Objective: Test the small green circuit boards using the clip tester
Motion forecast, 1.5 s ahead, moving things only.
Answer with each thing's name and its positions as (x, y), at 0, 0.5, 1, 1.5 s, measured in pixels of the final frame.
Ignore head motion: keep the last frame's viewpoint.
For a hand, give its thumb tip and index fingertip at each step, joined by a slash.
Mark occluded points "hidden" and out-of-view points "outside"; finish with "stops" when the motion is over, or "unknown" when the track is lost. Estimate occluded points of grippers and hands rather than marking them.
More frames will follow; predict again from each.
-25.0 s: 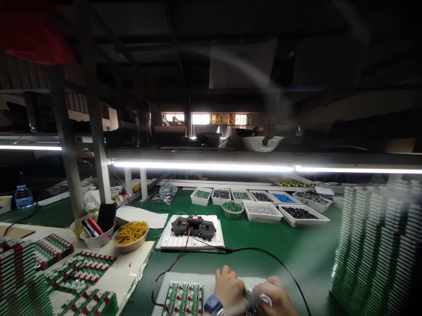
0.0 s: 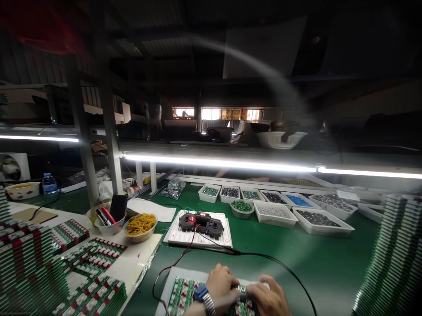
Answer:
black test clip with red and black wires: (235, 287) (231, 281) (225, 284) (225, 286)
test plug on black cable: (249, 291) (245, 285) (238, 287) (238, 289)
left hand: (240, 293)/(241, 285) (236, 289)/(238, 280) (227, 290)/(229, 281) (227, 292)/(230, 285)
right hand: (255, 295)/(247, 294) (252, 289)/(241, 289) (244, 291)/(236, 289) (243, 292)/(238, 293)

